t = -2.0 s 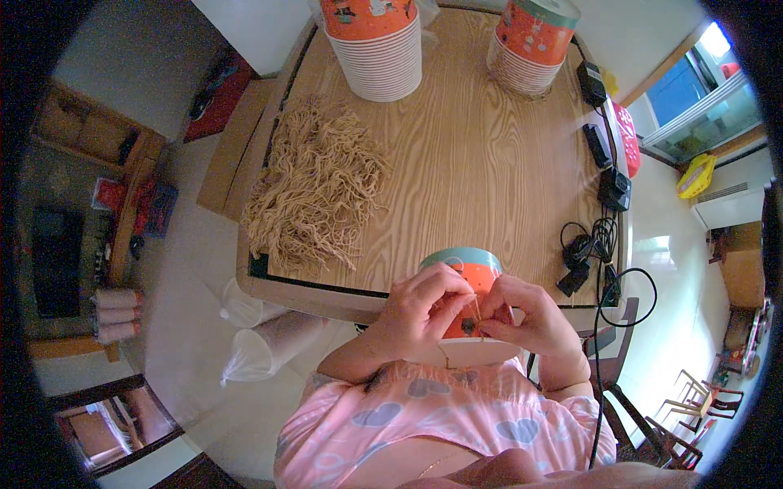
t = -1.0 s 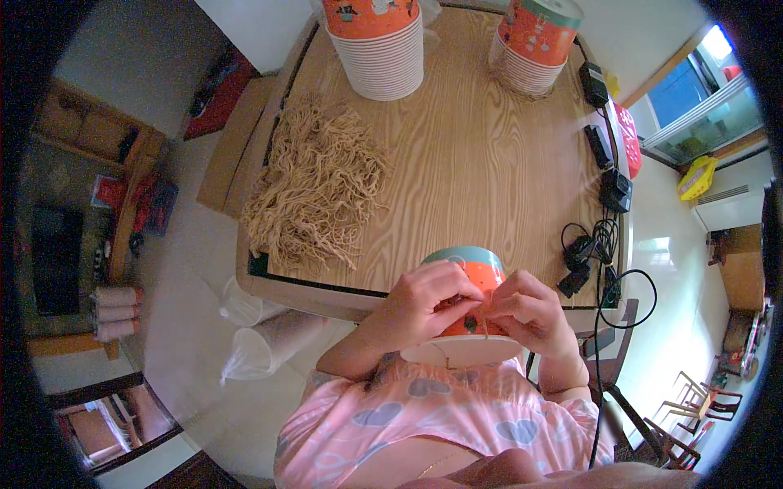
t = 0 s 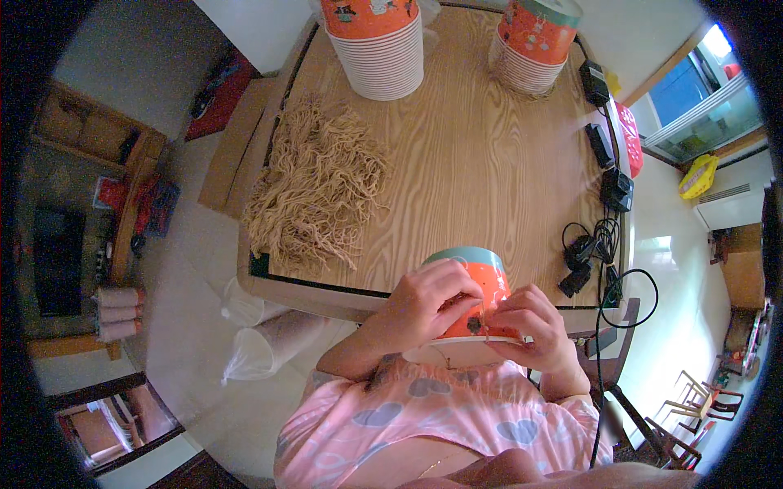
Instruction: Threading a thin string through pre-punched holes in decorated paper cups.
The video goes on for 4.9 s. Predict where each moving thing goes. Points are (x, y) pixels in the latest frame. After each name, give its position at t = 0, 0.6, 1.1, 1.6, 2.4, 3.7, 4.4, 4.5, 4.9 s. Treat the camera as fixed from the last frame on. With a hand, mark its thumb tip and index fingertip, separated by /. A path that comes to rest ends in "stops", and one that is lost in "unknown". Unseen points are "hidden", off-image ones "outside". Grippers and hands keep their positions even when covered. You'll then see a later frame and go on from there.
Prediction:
orange and teal decorated paper cup: (467, 306) (467, 307) (469, 307) (468, 307) (467, 304) (420, 205) (449, 187) (459, 167) (456, 149)
thin tan string: (485, 323) (482, 323) (433, 336) (485, 322) (437, 354) (395, 246) (400, 189) (405, 180) (418, 163)
left hand: (475, 302)/(473, 295) (475, 306)/(474, 295) (472, 301)/(472, 290) (474, 309)/(479, 299) (473, 306)/(475, 295) (463, 266)/(461, 258) (415, 218)/(402, 229) (417, 214)/(406, 223) (439, 226)/(448, 223)
right hand: (490, 348)/(492, 319) (491, 344)/(490, 323) (489, 346)/(493, 329) (487, 344)/(495, 324) (490, 338)/(493, 318) (474, 216)/(489, 203) (490, 218)/(501, 206) (496, 209)/(509, 202) (492, 200)/(507, 198)

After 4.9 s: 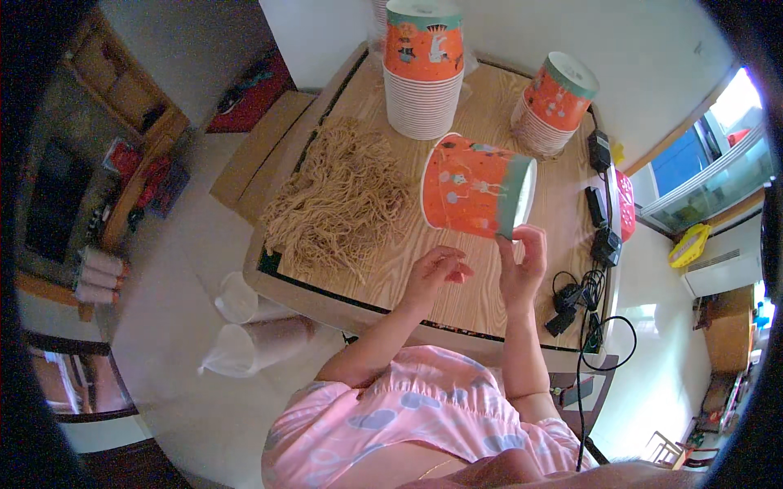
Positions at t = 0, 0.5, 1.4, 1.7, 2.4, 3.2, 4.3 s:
orange and teal decorated paper cup: (477, 189) (456, 201) (499, 182) (489, 195) (510, 163) (516, 155) (608, 39)
thin tan string: (443, 196) (449, 218) (474, 181) (473, 191) (499, 170) (506, 161) hidden
left hand: (449, 255)/(457, 254) (476, 265)/(476, 238) (436, 211)/(423, 193) (469, 198)/(469, 180) (517, 189)/(501, 170) (515, 194)/(509, 181) (451, 228)/(450, 222)
right hand: (501, 238)/(514, 237) (479, 259)/(489, 234) (527, 230)/(531, 226) (538, 235)/(542, 229) (510, 223)/(583, 185) (569, 197)/(576, 183) (654, 93)/(658, 83)

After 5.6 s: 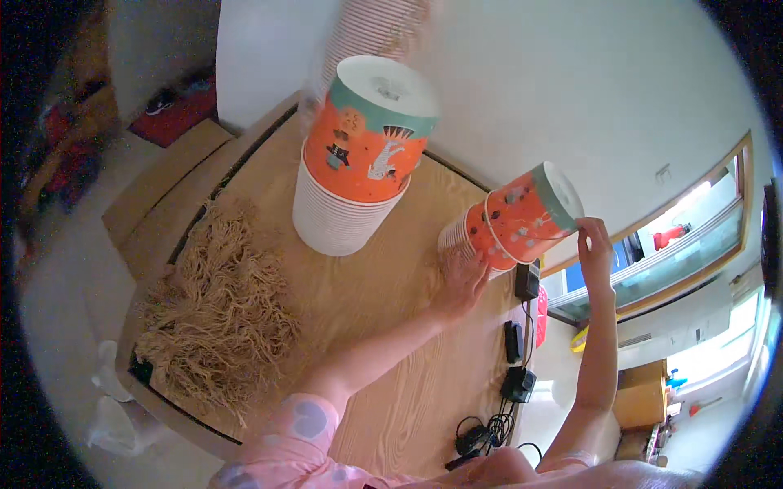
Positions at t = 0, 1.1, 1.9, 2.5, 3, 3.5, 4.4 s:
orange and teal decorated paper cup: (532, 214) (516, 221) (513, 221) stops
left hand: (479, 288)/(487, 264) (470, 288)/(483, 267) (476, 288)/(484, 268) (476, 288)/(484, 271) (453, 250)/(454, 241) (460, 240)/(459, 240) (409, 338)/(410, 332)
right hand: (586, 233)/(582, 223) (566, 238)/(563, 230) (546, 231)/(546, 227) (544, 234)/(545, 229) (540, 234)/(542, 230) (544, 235)/(546, 231) (469, 283)/(477, 245)

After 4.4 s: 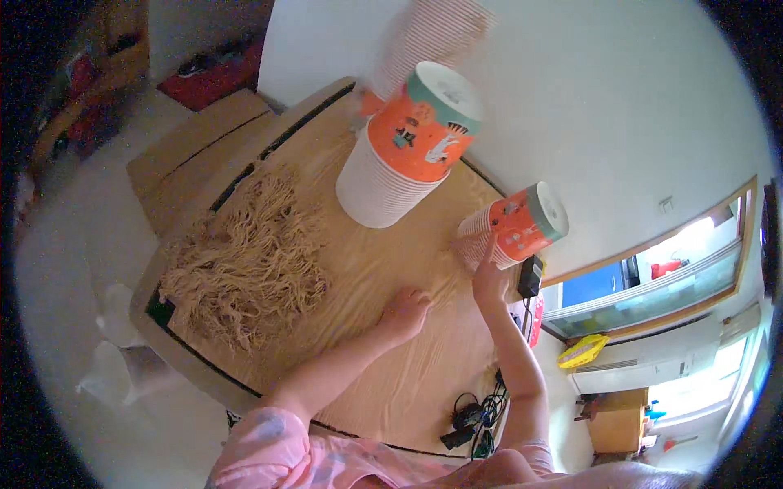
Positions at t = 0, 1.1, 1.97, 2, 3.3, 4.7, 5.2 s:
orange and teal decorated paper cup: (425, 123) (425, 123) (425, 123) (425, 123) (451, 86) (384, 393) (383, 402)
left hand: (425, 310)/(427, 305) (427, 308)/(427, 304) (370, 166)/(367, 161) (369, 144)/(365, 140) (384, 108)/(380, 107) (332, 414)/(352, 384) (329, 410)/(344, 374)
right hand: (483, 268)/(493, 235) (456, 262)/(464, 239) (436, 218)/(434, 212) (442, 209)/(440, 203) (464, 146)/(456, 147) (410, 432)/(407, 428) (416, 432)/(416, 428)

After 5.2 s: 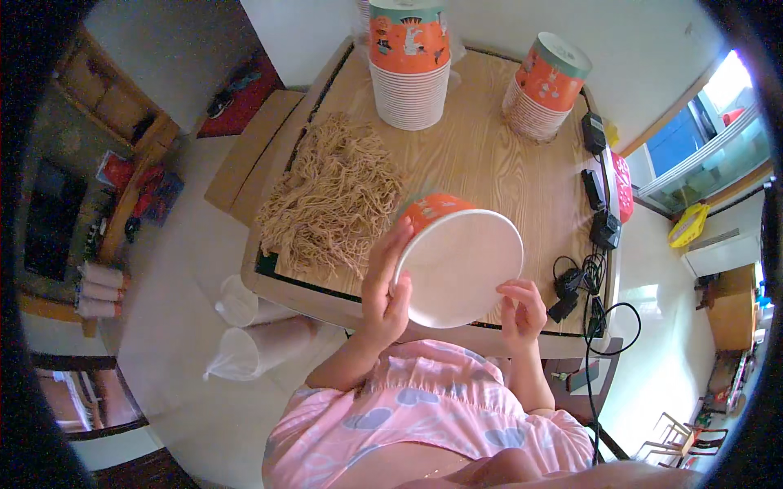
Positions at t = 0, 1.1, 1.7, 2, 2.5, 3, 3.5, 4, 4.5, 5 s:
orange and teal decorated paper cup: (455, 257) (420, 233) (426, 236) (432, 216) (409, 217) (346, 223) (358, 223) (380, 192) (376, 192) (339, 182)
left hand: (405, 276)/(407, 232) (404, 315)/(426, 303) (395, 272)/(429, 240) (383, 263)/(362, 223) (354, 257)/(321, 195) (353, 295)/(361, 252) (320, 273)/(325, 229) (339, 256)/(350, 211) (321, 241)/(326, 192) (281, 235)/(247, 201)
right hand: (508, 298)/(504, 290) (423, 285)/(416, 275) (464, 261)/(460, 247) (461, 258)/(450, 249) (456, 247)/(453, 222) (395, 232)/(379, 240) (385, 255)/(385, 235) (374, 320)/(357, 282) (370, 307)/(348, 263) (470, 246)/(463, 235)

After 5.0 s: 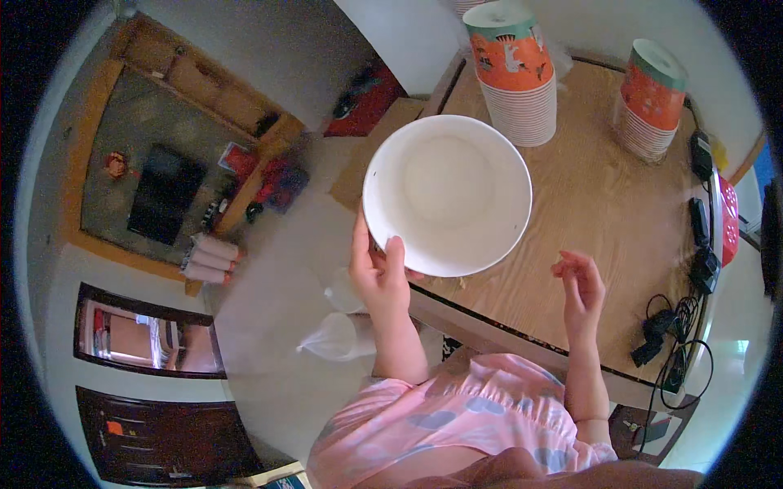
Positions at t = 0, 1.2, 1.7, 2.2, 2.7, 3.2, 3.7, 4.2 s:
orange and teal decorated paper cup: (447, 196) (485, 220) (487, 224) (504, 233) (465, 184) (491, 237) (491, 219) (542, 231)
left hand: (390, 238)/(363, 205) (479, 231)/(459, 193) (476, 235)/(464, 195) (439, 230)/(433, 201) (404, 243)/(384, 225) (433, 266)/(430, 242) (512, 308)/(520, 264) (466, 262)/(474, 223)
right hand: (567, 269)/(563, 258) (520, 267)/(513, 260) (516, 269)/(510, 258) (652, 228)/(642, 213) (518, 307)/(520, 286) (544, 262)/(540, 240) (533, 261)/(525, 245) (586, 238)/(595, 210)

